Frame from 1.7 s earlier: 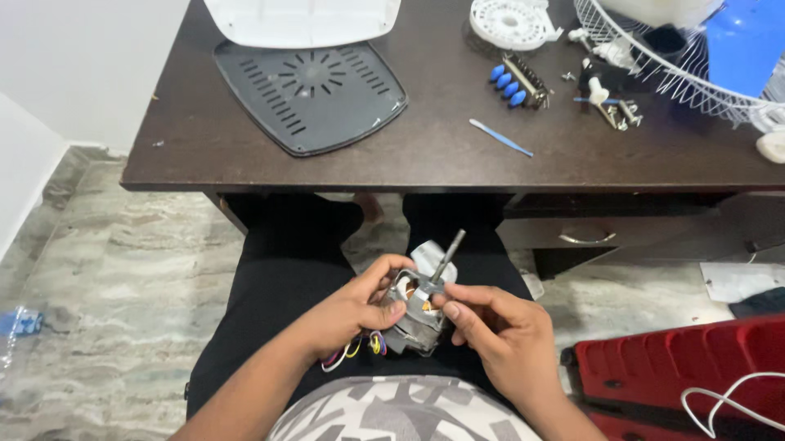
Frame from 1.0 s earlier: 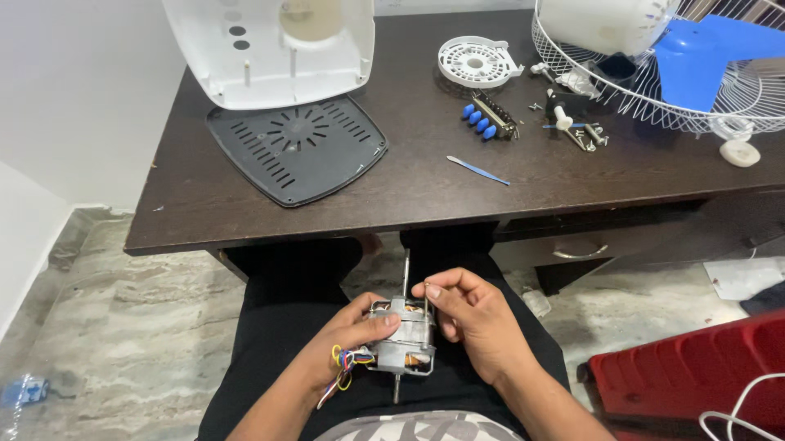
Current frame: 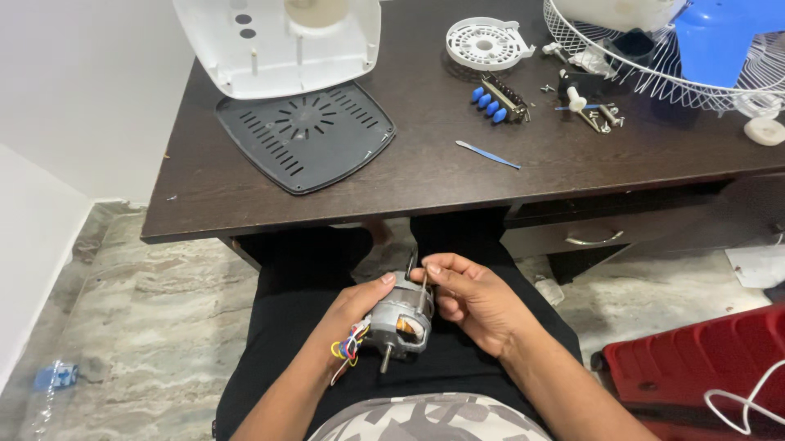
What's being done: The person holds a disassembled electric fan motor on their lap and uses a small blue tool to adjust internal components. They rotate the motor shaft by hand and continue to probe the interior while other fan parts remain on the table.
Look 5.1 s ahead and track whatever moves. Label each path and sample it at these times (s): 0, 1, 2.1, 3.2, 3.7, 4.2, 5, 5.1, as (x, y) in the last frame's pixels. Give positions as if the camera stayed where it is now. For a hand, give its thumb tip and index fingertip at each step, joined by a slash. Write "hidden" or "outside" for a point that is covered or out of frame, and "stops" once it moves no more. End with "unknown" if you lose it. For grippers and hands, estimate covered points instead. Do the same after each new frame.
right hand: (434, 268)/(430, 267) (424, 260)/(424, 263) (426, 254)/(424, 263) (427, 254)/(428, 267) (434, 258)/(427, 264) stops

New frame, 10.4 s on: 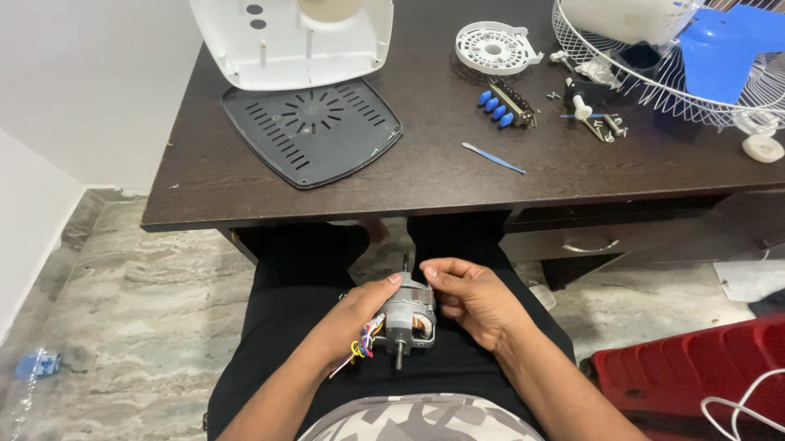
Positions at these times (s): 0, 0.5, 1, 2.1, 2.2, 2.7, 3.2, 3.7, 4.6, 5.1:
grey metal fan motor with coloured wires: (407, 312) (407, 317) (406, 319) (388, 341) (387, 345) (386, 354) (388, 352) (387, 349) stops
long thin metal bolt: (432, 294) (432, 297) (431, 293) (417, 327) (419, 335) (419, 353) (425, 349) (420, 349) stops
left hand: (394, 276)/(416, 299) (394, 280)/(411, 303) (394, 283)/(409, 304) (383, 291)/(395, 320) (387, 297)/(395, 325) (391, 313)/(391, 337) (391, 315)/(388, 339) (389, 310)/(390, 335) stops
right hand: (431, 267)/(425, 266) (435, 276)/(427, 269) (437, 274)/(426, 277) (426, 318)/(426, 314) (428, 324)/(431, 323) (432, 347)/(432, 339) (435, 344)/(438, 339) (433, 332)/(434, 334) (435, 326)/(435, 336) (434, 327)/(433, 329)

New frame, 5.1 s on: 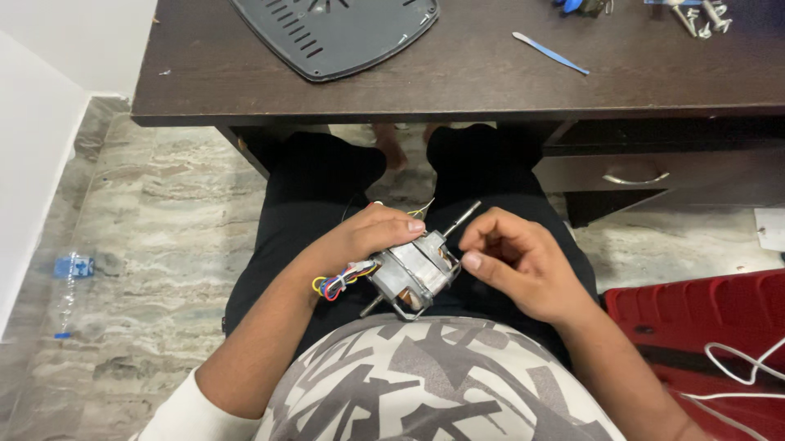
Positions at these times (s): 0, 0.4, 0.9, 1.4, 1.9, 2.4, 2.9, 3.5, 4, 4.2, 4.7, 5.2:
right hand: (471, 255)/(468, 258) (460, 253)/(465, 264) (467, 263)/(466, 262) (481, 239)/(472, 256) (463, 252)/(473, 267) (468, 247)/(469, 265) (461, 248)/(472, 268) (464, 254)/(467, 263) (463, 252)/(471, 270) (473, 259)/(468, 262) (467, 251)/(477, 273) (466, 267)/(460, 266)

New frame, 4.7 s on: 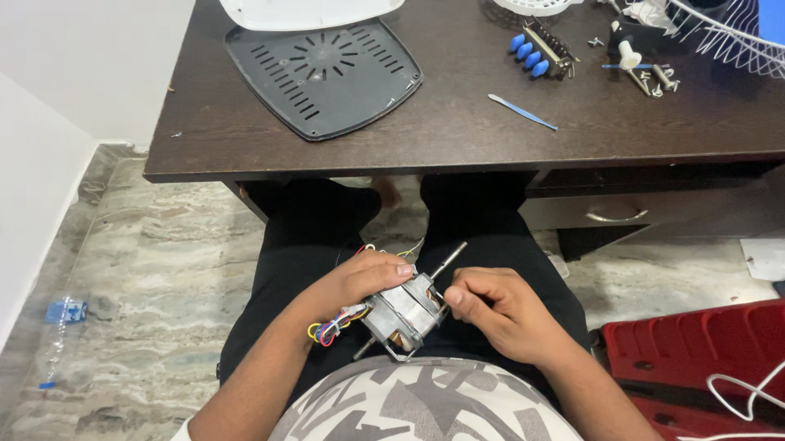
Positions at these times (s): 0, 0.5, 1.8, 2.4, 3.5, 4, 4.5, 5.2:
right hand: (450, 293)/(462, 314) (449, 308)/(444, 308) (449, 307)/(450, 303) (450, 302)/(451, 303) (450, 299)/(451, 303) (445, 296)/(451, 303) (444, 307)/(448, 304) (441, 304)/(447, 308)

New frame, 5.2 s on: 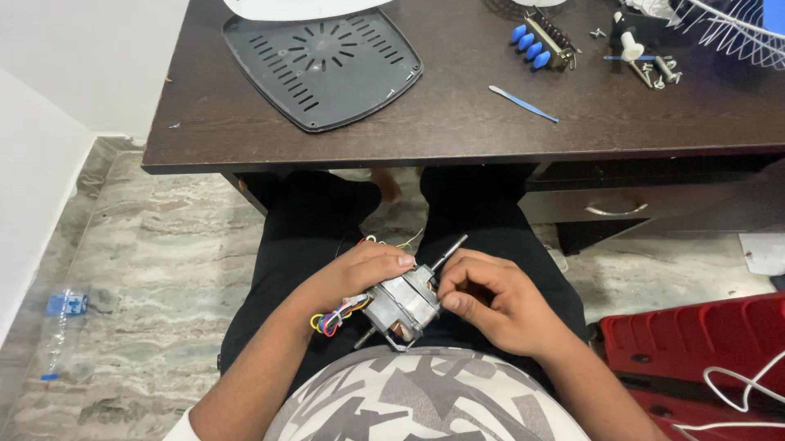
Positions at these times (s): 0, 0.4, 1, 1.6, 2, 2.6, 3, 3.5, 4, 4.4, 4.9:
right hand: (444, 296)/(450, 300) (469, 268)/(464, 290) (444, 288)/(452, 294) (447, 293)/(454, 299) (451, 295)/(454, 299) (443, 287)/(451, 300) (451, 284)/(451, 298) (444, 298)/(448, 301) (448, 293)/(452, 301) (447, 301)/(451, 299) (453, 289)/(461, 300)

